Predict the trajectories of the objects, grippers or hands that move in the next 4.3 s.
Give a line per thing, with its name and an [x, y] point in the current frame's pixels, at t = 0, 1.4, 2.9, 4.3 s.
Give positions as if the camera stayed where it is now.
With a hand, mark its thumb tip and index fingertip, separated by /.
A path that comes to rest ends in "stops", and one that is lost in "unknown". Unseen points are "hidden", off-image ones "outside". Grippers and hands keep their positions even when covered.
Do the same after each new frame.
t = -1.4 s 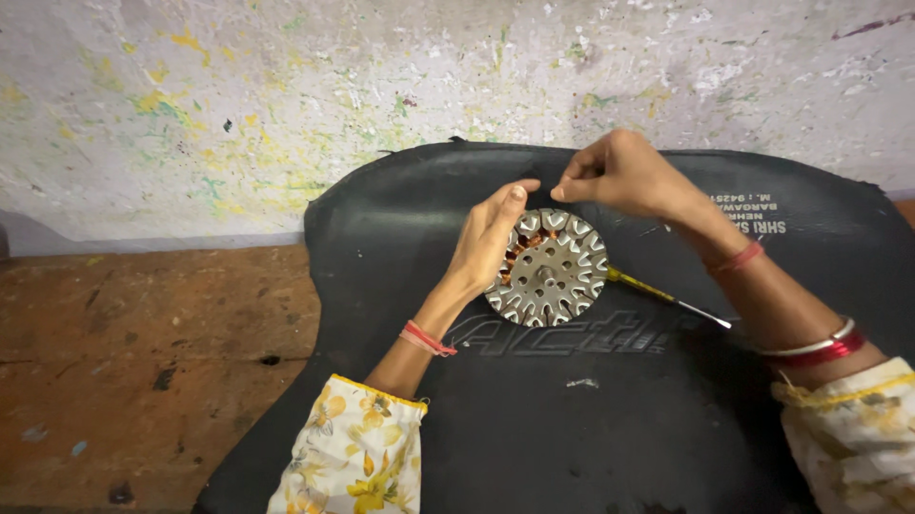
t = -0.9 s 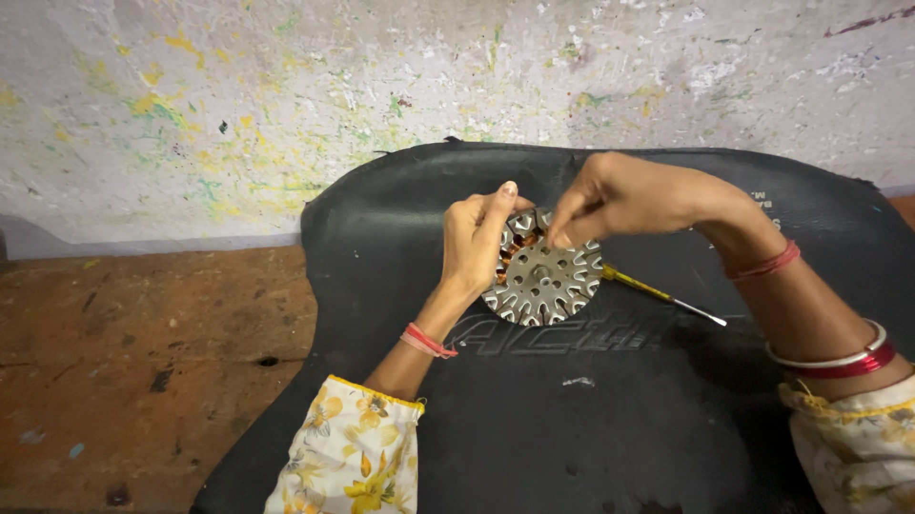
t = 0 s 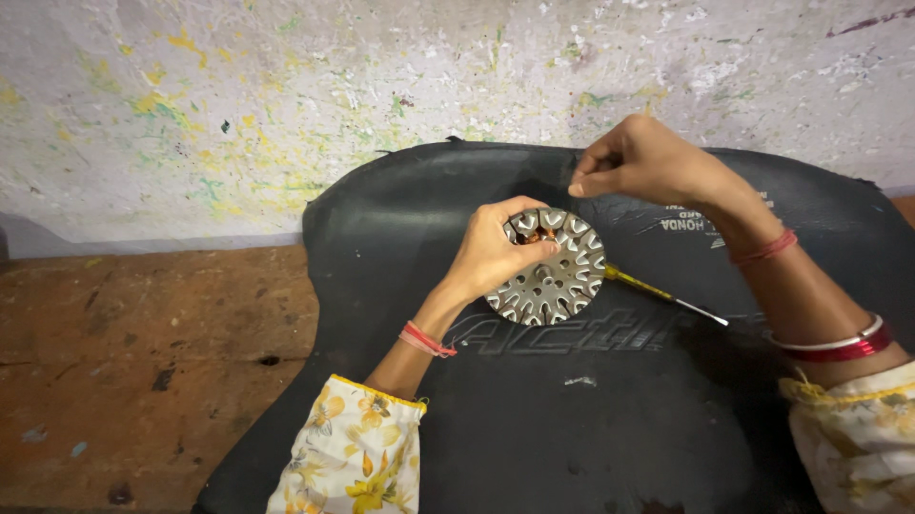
left hand: [555, 249]/[554, 220] [505, 198]/[524, 210] [534, 214]/[544, 204] [551, 249]/[552, 231]
right hand: [578, 193]/[577, 184] [558, 195]/[564, 192] [579, 297]/[569, 299] [597, 211]/[597, 197]

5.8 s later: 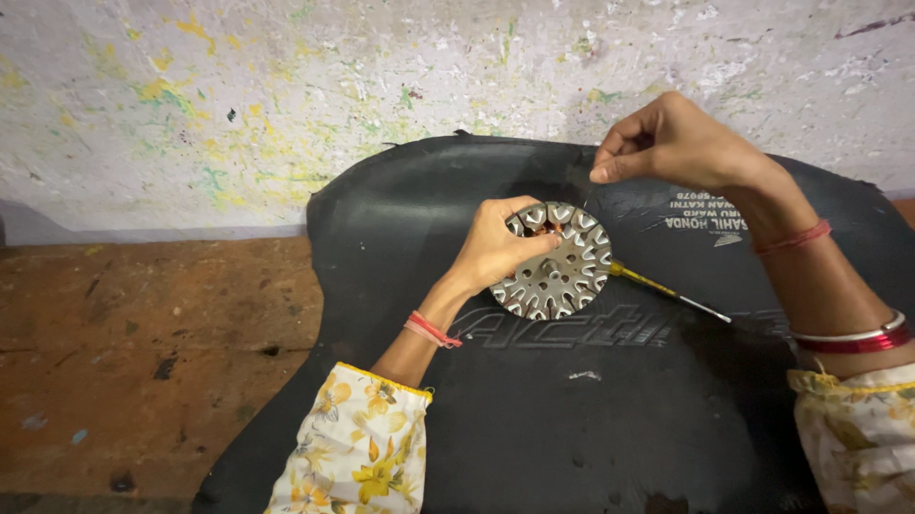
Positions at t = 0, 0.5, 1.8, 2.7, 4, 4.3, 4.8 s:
thin copper winding wire: [588, 193] [598, 213] hidden [551, 208] hidden hidden hidden
left hand: [556, 240]/[553, 230] [556, 239]/[555, 226] [527, 195]/[544, 233] [528, 195]/[531, 202] [559, 231]/[560, 216] stops
right hand: [598, 180]/[601, 174] [611, 207]/[607, 202] [560, 196]/[563, 197] [573, 206]/[562, 193] [593, 196]/[592, 190] [582, 201]/[580, 196] [578, 199]/[579, 203]

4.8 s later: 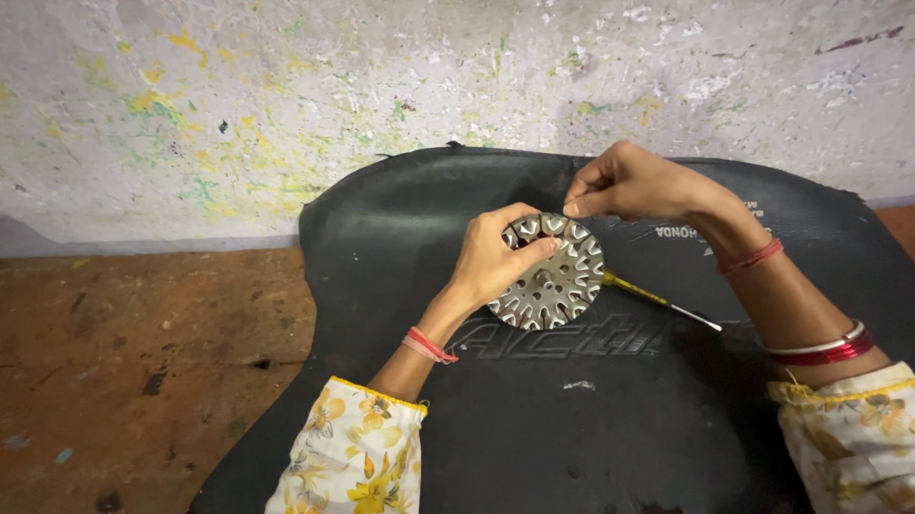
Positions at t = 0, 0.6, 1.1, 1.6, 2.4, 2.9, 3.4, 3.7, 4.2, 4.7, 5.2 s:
left hand: [554, 244]/[547, 226] [557, 246]/[547, 226] [555, 248]/[553, 215] [515, 191]/[538, 229] [529, 223]/[528, 219] [518, 220]/[507, 218] [524, 223]/[503, 225] [525, 220]/[510, 220] [535, 208]/[538, 205] [532, 211]/[535, 210] [517, 192]/[509, 185]
right hand: [569, 213]/[570, 216] [574, 213]/[574, 216] [561, 226]/[557, 234] [564, 232]/[557, 237] [557, 229]/[551, 237] [631, 270]/[637, 294] [726, 317]/[727, 321] [721, 221]/[720, 221] [593, 177]/[593, 172] [651, 175]/[650, 160] [555, 212]/[537, 201]

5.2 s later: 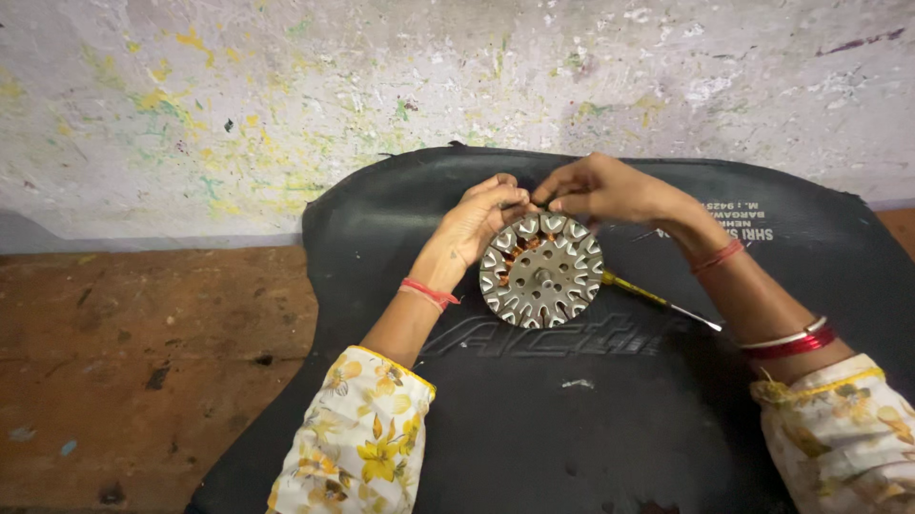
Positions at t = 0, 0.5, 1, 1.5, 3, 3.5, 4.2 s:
thin copper winding wire: hidden hidden [551, 242] [580, 264] hidden hidden hidden
left hand: [519, 192]/[512, 186] [532, 205]/[535, 190] [536, 200]/[540, 195] [552, 237]/[564, 215] [552, 242]/[549, 198] [510, 184]/[534, 200] [527, 196]/[529, 207]
right hand: [556, 211]/[539, 201] [553, 214]/[548, 204] [576, 259]/[561, 253] [607, 280]/[583, 276] [564, 212]/[556, 210] [585, 213]/[592, 213] [565, 254]/[552, 251]

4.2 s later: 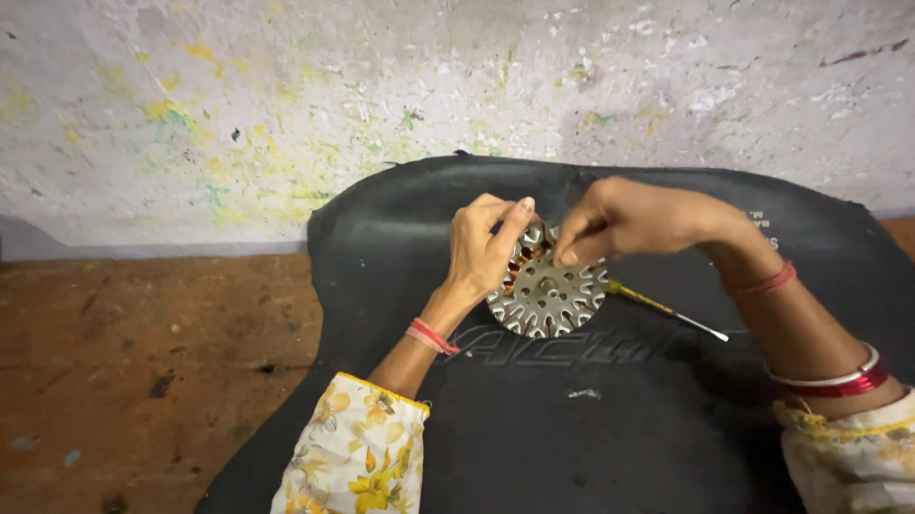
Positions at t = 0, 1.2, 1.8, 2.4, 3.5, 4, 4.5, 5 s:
left hand: [528, 205]/[530, 215] [558, 251]/[558, 226] [525, 203]/[544, 239] [524, 197]/[535, 211] [529, 217]/[546, 217] [532, 215]/[537, 221] stops
right hand: [568, 264]/[554, 261] [582, 216]/[579, 211] [571, 212]/[572, 212] [557, 225]/[540, 217] [561, 227]/[537, 220] [554, 235]/[534, 219] [568, 224]/[564, 215] [563, 248]/[550, 237]

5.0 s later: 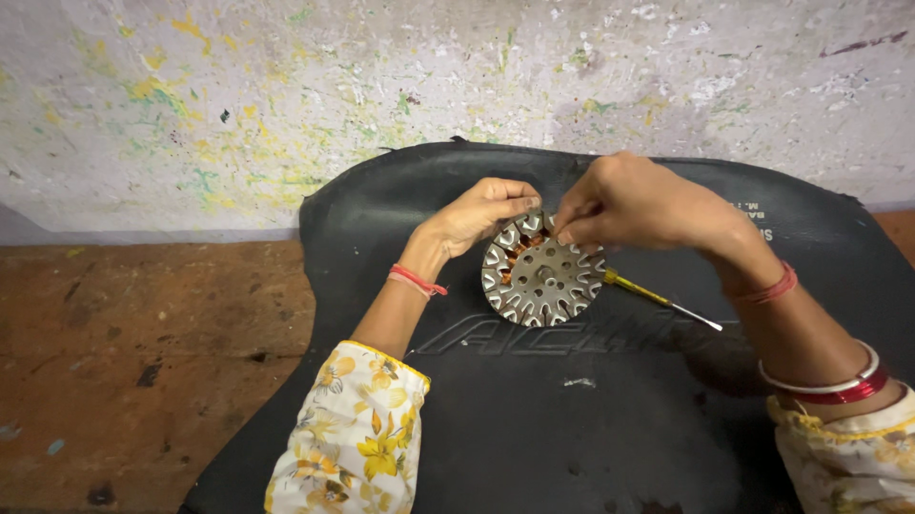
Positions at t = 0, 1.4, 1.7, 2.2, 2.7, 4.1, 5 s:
left hand: [535, 203]/[542, 210] [559, 238]/[554, 232] [562, 238]/[557, 229] [562, 241]/[554, 233] [561, 243]/[553, 234] [556, 238]/[548, 235] [560, 240]/[554, 230]
right hand: [568, 237]/[555, 227] [594, 211]/[592, 199] [587, 210]/[585, 202] [650, 297]/[653, 314] [768, 458]/[762, 477] [722, 137]/[720, 118] [592, 197]/[588, 194]

